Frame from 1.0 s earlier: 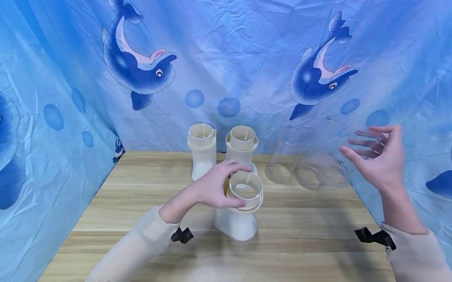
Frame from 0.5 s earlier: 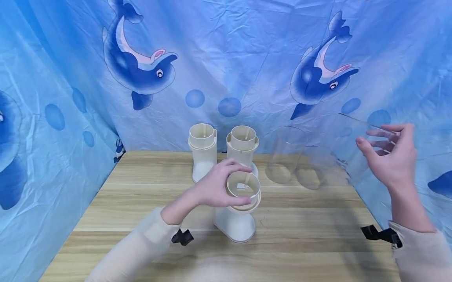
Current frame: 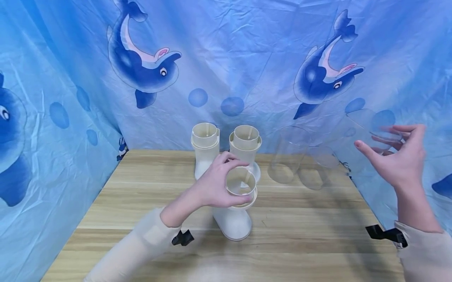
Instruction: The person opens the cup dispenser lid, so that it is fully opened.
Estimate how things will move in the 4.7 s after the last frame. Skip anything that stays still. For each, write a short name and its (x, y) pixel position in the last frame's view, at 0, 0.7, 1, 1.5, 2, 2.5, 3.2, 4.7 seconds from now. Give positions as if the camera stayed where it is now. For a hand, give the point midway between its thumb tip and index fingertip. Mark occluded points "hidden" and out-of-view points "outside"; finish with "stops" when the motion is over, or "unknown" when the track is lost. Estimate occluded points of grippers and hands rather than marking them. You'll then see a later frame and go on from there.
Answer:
cream plastic cup dispenser base: (237, 205) (233, 204) (233, 204) (232, 203) (231, 202) (231, 202) (223, 197) (177, 167)
clear plastic dispenser lid: (362, 143) (368, 142) (369, 143) (367, 148) (364, 159) (354, 169) (345, 172) (346, 173)
left hand: (246, 184) (241, 182) (242, 181) (240, 180) (237, 177) (237, 179) (229, 172) (173, 140)
right hand: (375, 131) (388, 131) (387, 132) (383, 137) (379, 149) (361, 157) (353, 165) (351, 167)

